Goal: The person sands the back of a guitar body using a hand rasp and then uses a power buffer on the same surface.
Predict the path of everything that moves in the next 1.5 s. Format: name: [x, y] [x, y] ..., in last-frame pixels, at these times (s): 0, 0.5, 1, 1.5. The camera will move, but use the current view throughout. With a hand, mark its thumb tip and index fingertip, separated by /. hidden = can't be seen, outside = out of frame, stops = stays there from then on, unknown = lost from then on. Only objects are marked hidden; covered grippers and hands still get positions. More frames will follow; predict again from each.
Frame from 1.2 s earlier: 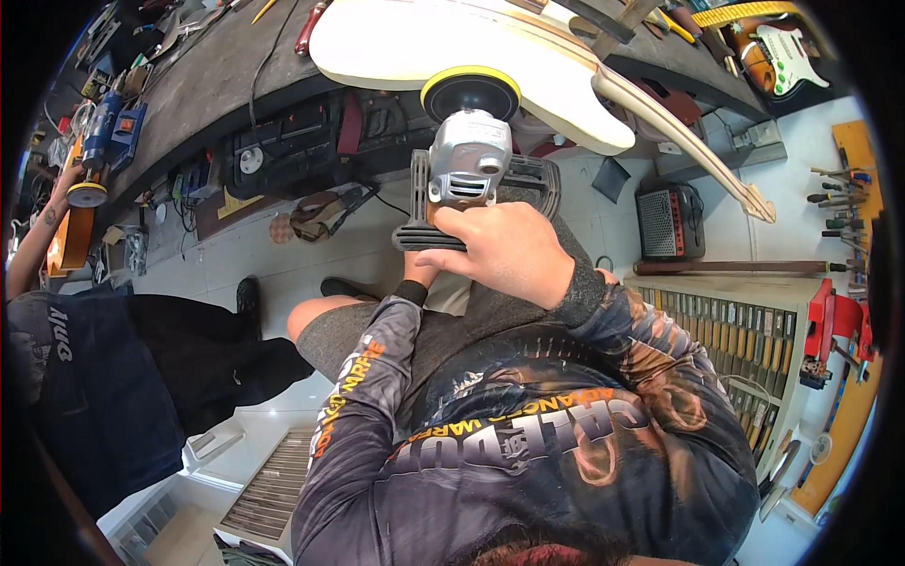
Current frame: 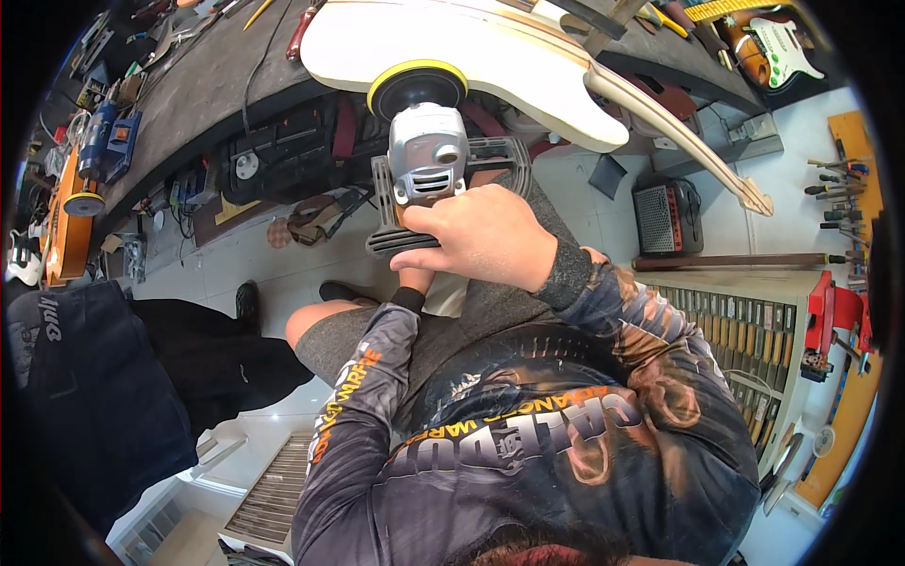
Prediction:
silver power buffer with yellow-edged pad: [427, 154] [467, 158] [402, 157] [462, 154]
right hand: [406, 266]/[435, 230] [420, 264]/[454, 234] [392, 276]/[422, 237] [416, 262]/[451, 232]

